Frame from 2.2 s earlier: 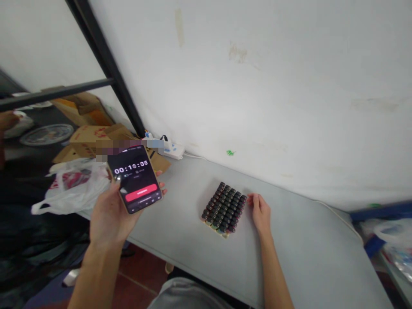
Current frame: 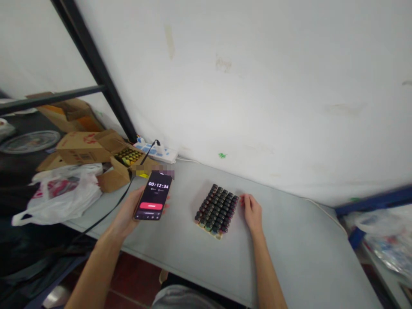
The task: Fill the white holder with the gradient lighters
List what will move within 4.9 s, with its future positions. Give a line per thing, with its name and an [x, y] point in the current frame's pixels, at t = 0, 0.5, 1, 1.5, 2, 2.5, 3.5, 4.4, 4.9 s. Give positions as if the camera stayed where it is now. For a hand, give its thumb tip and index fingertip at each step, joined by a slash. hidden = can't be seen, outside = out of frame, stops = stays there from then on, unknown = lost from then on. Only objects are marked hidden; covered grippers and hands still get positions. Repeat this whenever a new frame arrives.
tray of gradient lighters: [213, 221] [213, 221] [213, 221] [215, 220] [212, 218] [214, 204] [217, 207] [222, 187] [220, 187]
tray of gradient lighters: [221, 199] [221, 199] [221, 199] [223, 197] [245, 209] [253, 224] [251, 222] [250, 207] [247, 212]
left hand: [152, 188]/[161, 188] [150, 187]/[151, 189] [178, 209]/[169, 189] [217, 238]/[199, 200] [220, 234]/[207, 203] [219, 220]/[211, 189] [217, 222]/[203, 194] [224, 201]/[221, 179] [239, 233]/[238, 202]
right hand: [246, 194]/[239, 199] [247, 194]/[239, 199] [227, 189]/[224, 184] [213, 191]/[216, 182] [239, 197]/[242, 191] [247, 210]/[249, 202] [237, 218]/[246, 201] [238, 207]/[247, 195] [238, 209]/[247, 203]

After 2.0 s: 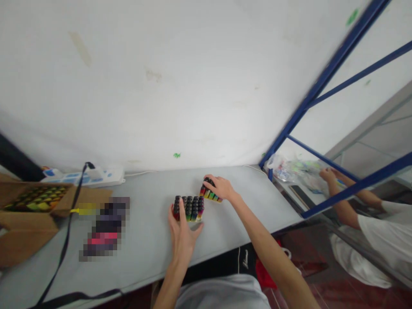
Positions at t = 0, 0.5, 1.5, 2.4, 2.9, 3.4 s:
tray of gradient lighters: [189, 209] [186, 198] [190, 198] [188, 181] stops
tray of gradient lighters: [212, 190] [220, 196] [219, 196] [214, 187] [214, 191] [222, 189]
left hand: [200, 219]/[180, 199] [195, 209]/[178, 187] [194, 210]/[174, 192] [193, 193]/[184, 174] [214, 210]/[204, 186] [229, 201]/[215, 177]
right hand: [204, 183]/[204, 179] [213, 188]/[213, 184] [208, 199]/[210, 184] [206, 191]/[209, 179] [206, 192]/[211, 185] [213, 179]/[215, 177]

